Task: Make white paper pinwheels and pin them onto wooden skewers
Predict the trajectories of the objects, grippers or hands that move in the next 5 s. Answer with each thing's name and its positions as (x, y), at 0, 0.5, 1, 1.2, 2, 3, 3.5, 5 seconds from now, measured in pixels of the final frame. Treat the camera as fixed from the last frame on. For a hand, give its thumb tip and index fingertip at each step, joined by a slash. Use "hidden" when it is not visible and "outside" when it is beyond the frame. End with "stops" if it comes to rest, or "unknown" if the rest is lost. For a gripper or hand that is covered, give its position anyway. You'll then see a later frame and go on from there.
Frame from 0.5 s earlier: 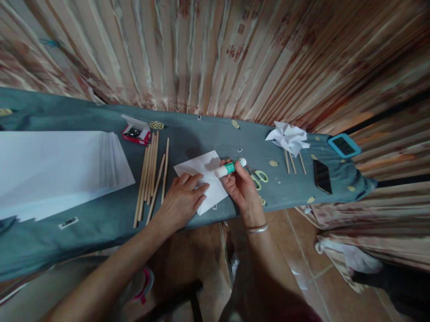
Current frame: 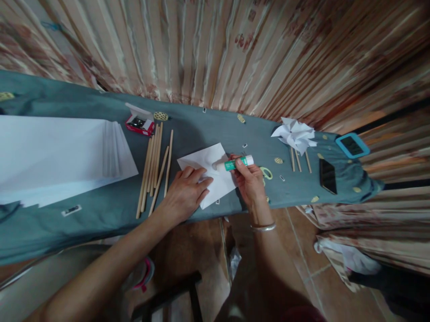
green and white glue stick: (234, 164) (226, 165) (225, 166) (224, 166) (220, 169) (220, 166) stops
right hand: (235, 159)/(236, 158) (221, 166)/(224, 161) (216, 169)/(219, 165) (214, 171)/(216, 167) stops

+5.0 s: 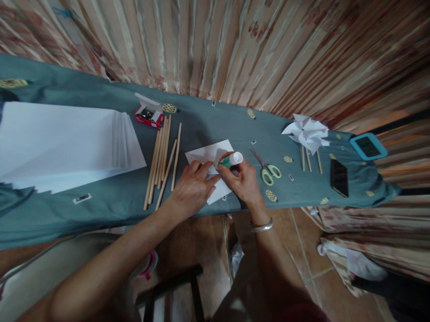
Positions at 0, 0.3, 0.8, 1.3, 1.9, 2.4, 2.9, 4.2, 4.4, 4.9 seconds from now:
green and white glue stick: (230, 160) (229, 159) (228, 159) (227, 160) (225, 160) (225, 159) (229, 159) (281, 151) (255, 151) (224, 160)
white glue stick cap: hidden hidden hidden hidden hidden hidden hidden hidden (200, 168) (189, 167)
left hand: (213, 185)/(218, 178) (213, 186)/(219, 177) (213, 185)/(219, 177) (213, 185)/(219, 177) (214, 185)/(218, 178) (213, 185)/(218, 178) (213, 186)/(219, 178) (202, 169)/(211, 151) (203, 169)/(204, 149) (199, 178)/(190, 157)
right hand: (219, 167)/(221, 161) (218, 166)/(220, 163) (217, 167)/(220, 164) (216, 167)/(219, 164) (214, 167)/(217, 163) (213, 166)/(217, 163) (218, 165)/(221, 162) (282, 147)/(276, 149) (264, 145)/(259, 145) (228, 166)/(226, 154)

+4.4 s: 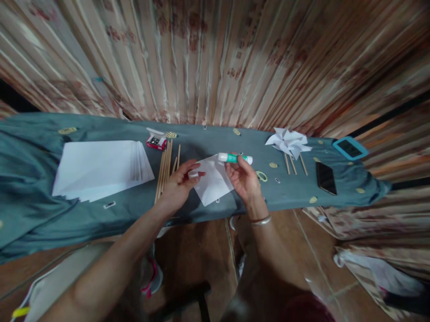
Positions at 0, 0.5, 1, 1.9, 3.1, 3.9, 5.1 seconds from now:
green and white glue stick: (234, 158) (208, 166) (199, 170) (190, 180) (159, 164) stops
white glue stick cap: (193, 174) (184, 174) (173, 175) (173, 184) (145, 171) stops
left hand: (196, 175)/(197, 161) (192, 181)/(186, 167) (182, 181)/(180, 168) (179, 189)/(183, 179) (185, 192)/(192, 181) (206, 203)/(209, 194) (207, 199)/(212, 190)
right hand: (240, 153)/(238, 154) (210, 169)/(210, 162) (197, 175)/(199, 166) (186, 183)/(189, 176) (212, 205)/(210, 189) (214, 200)/(208, 198) (216, 181)/(215, 182)

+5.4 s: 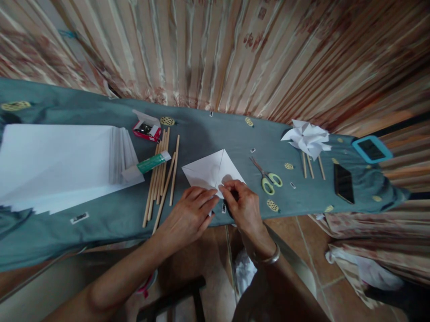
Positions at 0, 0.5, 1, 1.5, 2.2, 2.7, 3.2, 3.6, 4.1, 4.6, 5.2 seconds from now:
white paper square with diagonal cuts: (216, 178) (216, 178) (216, 177) (216, 177) (215, 177) (216, 177) (216, 179) (214, 181) (214, 183) (216, 182) (217, 188)
left hand: (212, 212)/(219, 200) (211, 212)/(220, 201) (212, 213)/(221, 199) (211, 212)/(221, 200) (213, 213)/(221, 200) (212, 212)/(218, 198) (205, 210)/(210, 205) (190, 204)/(198, 199) (187, 191)/(192, 184) (187, 182)/(199, 173) (206, 196)/(211, 191)
right hand: (222, 188)/(222, 189) (222, 187)/(222, 189) (222, 187)/(221, 186) (224, 193)/(215, 184) (221, 181)/(213, 183) (238, 173)/(235, 163) (241, 176)/(238, 169) (243, 183)/(238, 179) (239, 194)/(232, 192) (231, 208)/(223, 192) (222, 226)/(222, 202)

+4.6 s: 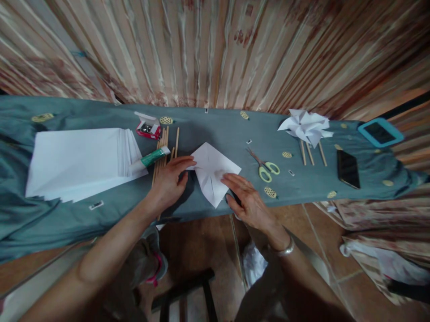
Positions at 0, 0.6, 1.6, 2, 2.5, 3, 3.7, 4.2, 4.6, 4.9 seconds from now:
left hand: (186, 173)/(196, 165) (203, 185)/(209, 181) (211, 196)/(210, 182) (212, 197)/(211, 182) (212, 196)/(211, 182) (213, 196)/(212, 180) (213, 195)/(214, 181) (213, 193)/(213, 176) (210, 195)/(210, 180) (210, 194)/(209, 181)
right hand: (228, 195)/(220, 181) (220, 211)/(219, 190) (224, 194)/(216, 191) (221, 186)/(221, 175) (221, 184)/(221, 174) (220, 184)/(220, 175) (220, 185)/(216, 178) (220, 188)/(210, 180) stops

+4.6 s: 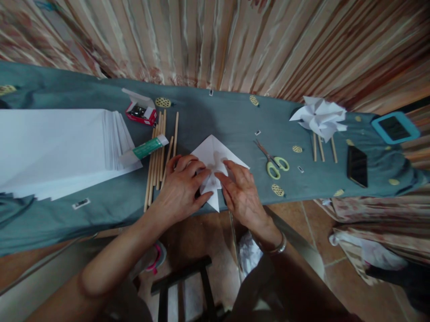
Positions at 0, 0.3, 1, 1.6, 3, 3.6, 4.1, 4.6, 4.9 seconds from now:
left hand: (213, 192)/(213, 175) (213, 191)/(213, 176) (209, 199)/(203, 169) (187, 172)/(189, 138) (214, 209)/(221, 200) (218, 207)/(220, 206) (200, 184)/(205, 179) stops
right hand: (225, 184)/(212, 175) (224, 184)/(213, 173) (237, 162)/(224, 158) (244, 180)/(234, 179) (237, 203)/(230, 177) (233, 199)/(227, 194) (224, 183)/(220, 184) (221, 178)/(220, 169) (219, 177)/(219, 168)

